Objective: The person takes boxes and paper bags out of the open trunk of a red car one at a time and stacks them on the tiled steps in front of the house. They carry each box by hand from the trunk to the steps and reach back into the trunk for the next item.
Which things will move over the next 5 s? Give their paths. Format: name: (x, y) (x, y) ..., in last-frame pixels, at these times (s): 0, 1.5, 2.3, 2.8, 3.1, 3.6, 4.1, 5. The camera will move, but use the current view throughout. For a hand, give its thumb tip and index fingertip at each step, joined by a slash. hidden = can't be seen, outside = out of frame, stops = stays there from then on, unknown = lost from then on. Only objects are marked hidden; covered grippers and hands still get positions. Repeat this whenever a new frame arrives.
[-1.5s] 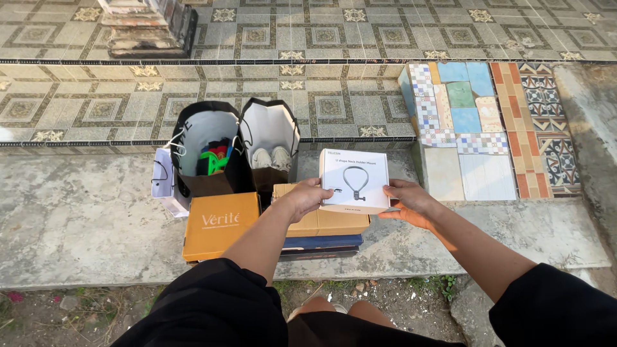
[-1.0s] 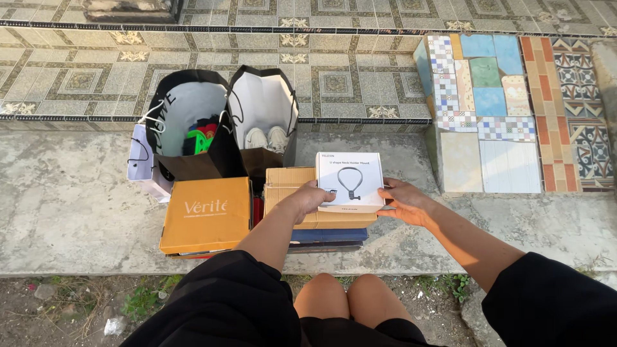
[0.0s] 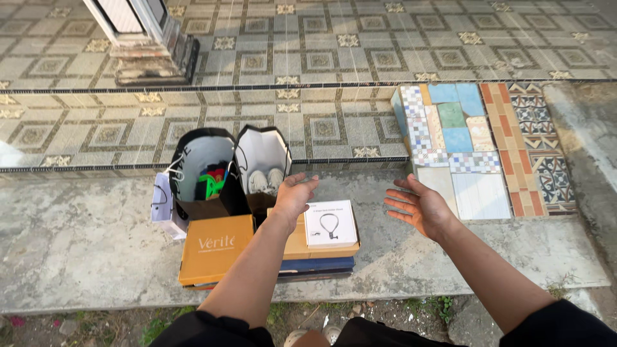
left hand: (317, 180)/(304, 177) (527, 165)/(522, 167) outside unknown
right hand: (411, 175)/(395, 182) outside unknown

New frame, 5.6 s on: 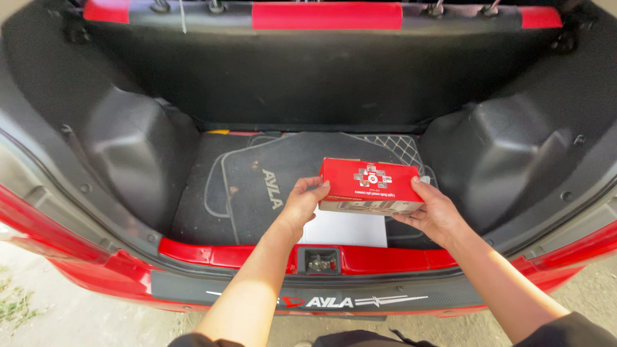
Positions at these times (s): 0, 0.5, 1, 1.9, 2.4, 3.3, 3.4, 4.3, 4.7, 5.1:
red light bulb camera box: (371, 185) (355, 161) (338, 169) (222, 241) outside hidden hidden hidden hidden hidden
left hand: (328, 183)/(322, 181) (277, 165)/(277, 168) (257, 189)/(257, 189) outside/(133, 337) outside unknown
right hand: (416, 177)/(404, 184) (418, 156)/(399, 161) (407, 164)/(385, 171) (280, 232)/(269, 234) outside unknown

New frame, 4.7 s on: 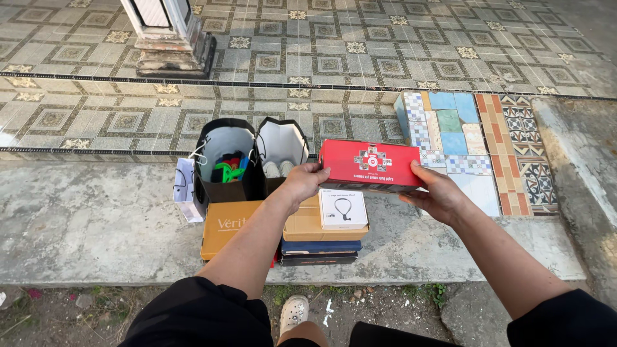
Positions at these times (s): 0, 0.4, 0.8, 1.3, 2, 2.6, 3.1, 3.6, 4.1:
red light bulb camera box: (370, 165) (362, 176) (347, 181) (337, 178) (342, 199) (342, 199) (342, 199) (342, 199) hidden
left hand: (330, 169)/(329, 170) (324, 182)/(322, 181) (310, 184)/(310, 185) (309, 179)/(307, 182) (309, 158)/(301, 160) (351, 118)/(346, 117) (451, 125)/(446, 124) (525, 146)/(524, 149) outside
right hand: (415, 163)/(404, 170) (400, 169)/(392, 178) (377, 171)/(371, 177) (358, 165)/(357, 171) (373, 149)/(372, 158) (481, 131)/(456, 139) outside/(588, 186) outside outside

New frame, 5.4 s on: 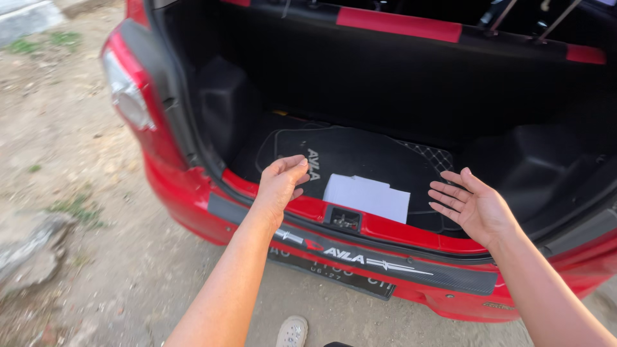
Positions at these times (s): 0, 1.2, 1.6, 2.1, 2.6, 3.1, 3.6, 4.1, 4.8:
plain white cardboard box: (366, 198) (366, 198) (377, 190) (375, 194) (379, 178) (415, 128) (421, 89) (365, 82) (259, 179)
left hand: (305, 162)/(304, 159) (356, 156)/(348, 157) (353, 177)/(335, 176) (351, 188)/(339, 190) (355, 174)/(342, 173) (376, 127)/(362, 126) (368, 91)/(344, 90) (301, 91)/(268, 91) (165, 226)/(99, 230)
right hand: (467, 169)/(444, 175) (445, 165)/(439, 175) (419, 179)/(418, 192) (404, 188)/(398, 201) (410, 173)/(401, 183) (454, 129)/(439, 137) (473, 95)/(450, 105) (418, 77)/(394, 92) (293, 106)/(270, 125)

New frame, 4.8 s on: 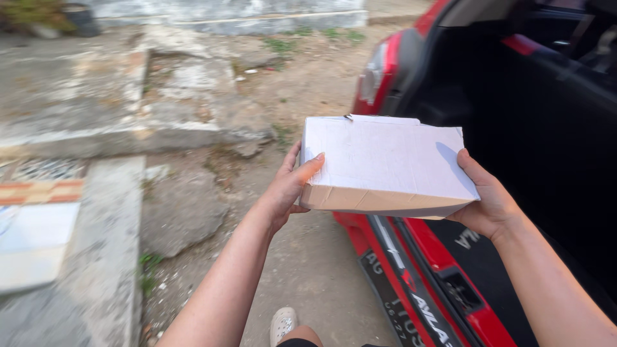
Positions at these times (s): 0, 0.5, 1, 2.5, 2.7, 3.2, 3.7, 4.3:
plain white cardboard box: (386, 165) (184, 188) (32, 260) hidden hidden hidden hidden hidden
left hand: (322, 157)/(297, 142) (97, 218)/(69, 209) outside unknown
right hand: (465, 151)/(438, 157) (255, 140)/(244, 152) (101, 182)/(112, 195) unknown

